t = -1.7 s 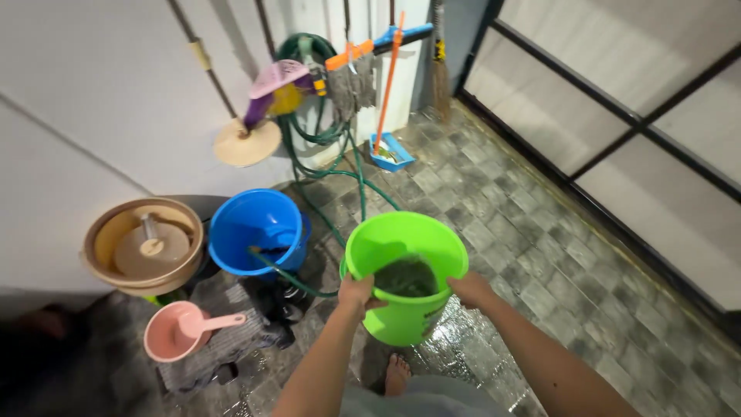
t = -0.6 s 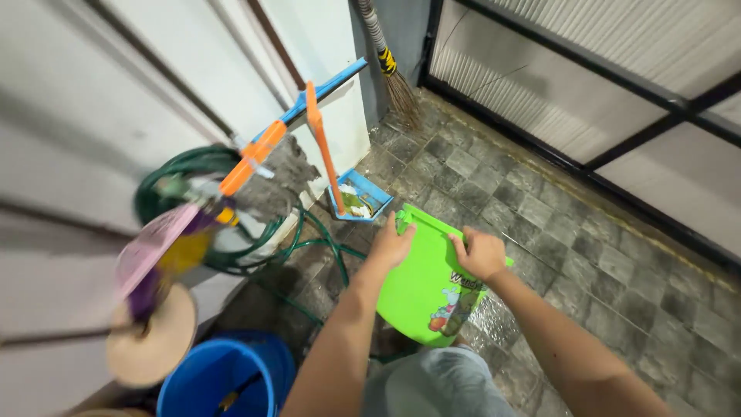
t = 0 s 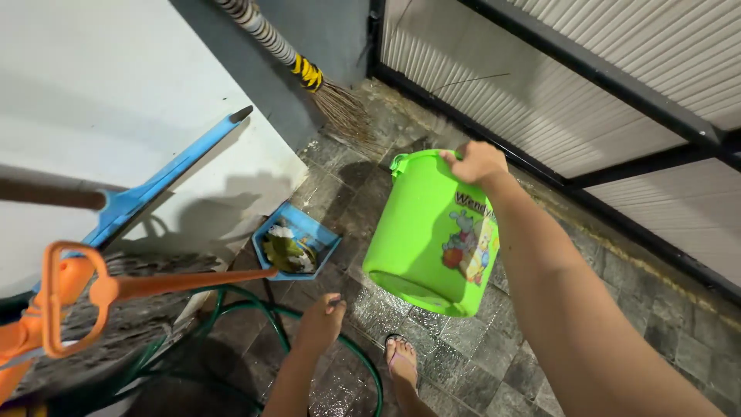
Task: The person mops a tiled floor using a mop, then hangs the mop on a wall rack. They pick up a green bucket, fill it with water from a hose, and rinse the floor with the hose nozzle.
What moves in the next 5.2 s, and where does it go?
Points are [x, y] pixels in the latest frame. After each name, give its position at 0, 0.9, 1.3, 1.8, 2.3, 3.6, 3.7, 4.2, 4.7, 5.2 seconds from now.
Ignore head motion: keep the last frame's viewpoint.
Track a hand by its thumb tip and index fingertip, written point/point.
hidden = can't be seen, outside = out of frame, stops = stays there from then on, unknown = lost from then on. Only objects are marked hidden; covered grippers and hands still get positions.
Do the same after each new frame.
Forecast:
green plastic bucket: [434, 234] [422, 307] outside outside outside outside outside outside outside outside
left hand: [344, 303]/[337, 294] [303, 415]/[306, 402] outside outside outside outside outside outside outside outside
right hand: [441, 154]/[459, 162] [412, 360]/[411, 339] outside outside outside outside outside outside outside outside

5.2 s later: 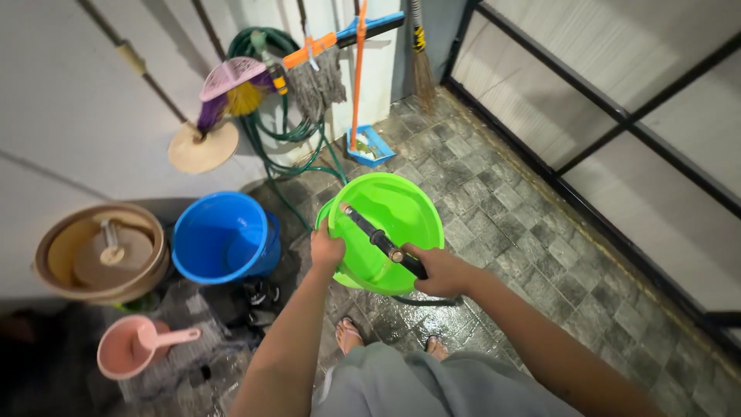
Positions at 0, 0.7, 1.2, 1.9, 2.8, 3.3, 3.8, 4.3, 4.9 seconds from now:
green plastic bucket: [383, 234] [380, 212] [378, 215] [370, 194] [376, 190] [376, 200] [381, 207] [389, 196] [396, 210]
green hose with black spray nozzle: [388, 247] [379, 246] [412, 228] [416, 268] [393, 253] [409, 233] [397, 230] [392, 214] [430, 172]
left hand: [337, 236]/[326, 214] [342, 208]/[336, 188] [342, 210]/[336, 188] [334, 198]/[332, 178] [338, 205]/[328, 181] [339, 210]/[331, 183] [343, 193]/[341, 153] [344, 169]/[348, 136] [390, 164]/[379, 164]
right hand: [415, 282]/[400, 251] [379, 268]/[389, 256] [403, 249]/[413, 242] [407, 278]/[416, 274] [381, 266]/[392, 260] [396, 250]/[407, 244] [390, 259]/[401, 236] [390, 238]/[399, 233] [420, 184]/[430, 181]

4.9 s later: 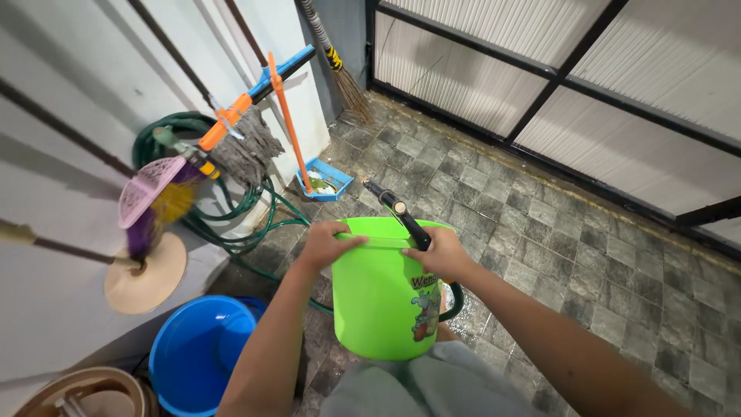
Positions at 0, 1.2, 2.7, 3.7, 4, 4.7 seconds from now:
green plastic bucket: [388, 286] [407, 156] [197, 365] [198, 327] [220, 322] [232, 328]
green hose with black spray nozzle: [399, 212] [488, 170] [259, 278] [273, 269] [273, 259] [281, 284]
left hand: [361, 238]/[348, 237] [477, 137]/[450, 120] [177, 389]/[173, 374] [227, 336]/[223, 329] [252, 327]/[248, 321] [267, 329]/[261, 325]
right hand: [402, 253]/[410, 242] [482, 187]/[487, 181] [282, 301]/[273, 285] [287, 290]/[285, 281] [285, 277]/[285, 270] [290, 289]/[295, 279]

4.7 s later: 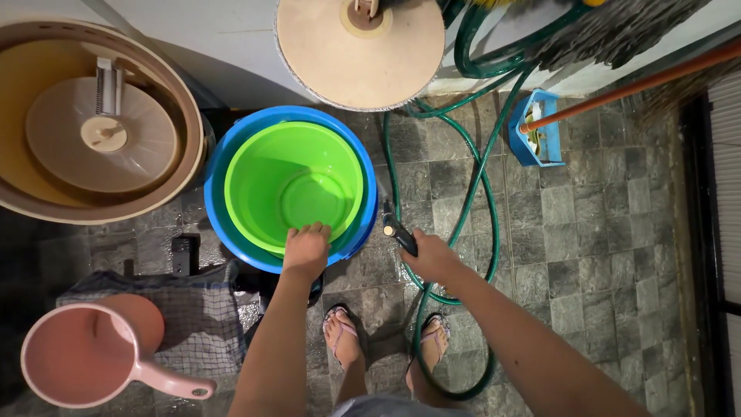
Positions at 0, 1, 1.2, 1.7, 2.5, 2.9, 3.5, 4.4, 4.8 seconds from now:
green plastic bucket: [294, 189] [304, 214] stops
green hose with black spray nozzle: [396, 232] [414, 169] [430, 181] [449, 255] [450, 365] [444, 409] outside outside outside
left hand: [327, 248]/[326, 237] [334, 222]/[334, 212] [344, 229]/[345, 219] [371, 270]/[373, 257] [345, 355]/[349, 334] [327, 359]/[330, 338] [340, 382]/[344, 362] outside outside
right hand: [400, 252]/[415, 246] [416, 191]/[431, 185] [433, 207]/[448, 200] [453, 286]/[467, 277] [463, 409]/[477, 389] outside outside outside outside

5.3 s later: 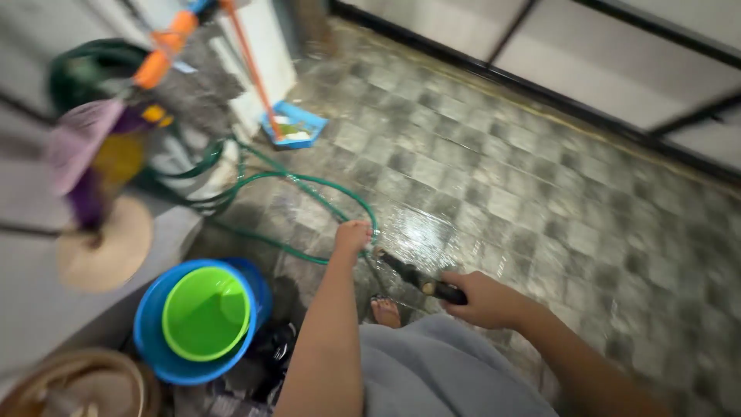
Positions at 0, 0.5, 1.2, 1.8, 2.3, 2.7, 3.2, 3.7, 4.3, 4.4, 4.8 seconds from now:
green hose with black spray nozzle: [424, 284] [459, 306] [614, 411] outside outside outside outside outside [572, 412] [562, 403] [633, 416]
left hand: [364, 222]/[371, 222] [388, 230]/[379, 237] [466, 276]/[458, 274] [554, 312]/[544, 305] [565, 315]/[555, 309] [574, 323]/[565, 317] [576, 325]/[569, 321] [573, 323]/[568, 323] [549, 314]/[545, 312] [547, 310]/[543, 309] [519, 294]/[512, 291]
right hand: [445, 304]/[443, 292] [471, 335]/[478, 325] outside outside outside outside outside outside outside outside outside

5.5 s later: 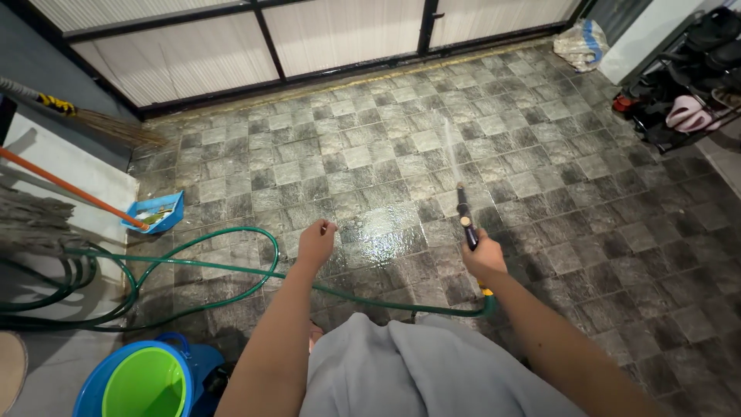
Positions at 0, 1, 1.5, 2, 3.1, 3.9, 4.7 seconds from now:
green hose with black spray nozzle: [465, 220] [366, 230] [308, 232] [283, 236] [415, 190] [481, 202] [442, 200]
left hand: [333, 225]/[332, 228] [269, 240]/[273, 243] [240, 249]/[243, 253] [215, 243]/[218, 246] [258, 204]/[259, 209] [317, 176]/[319, 179] [309, 178]/[311, 182]
right hand: [463, 241]/[474, 233] [382, 249]/[384, 240] [332, 251]/[332, 238] [308, 249]/[309, 240] [411, 211]/[423, 206] [467, 220]/[484, 220] [435, 223]/[445, 219]

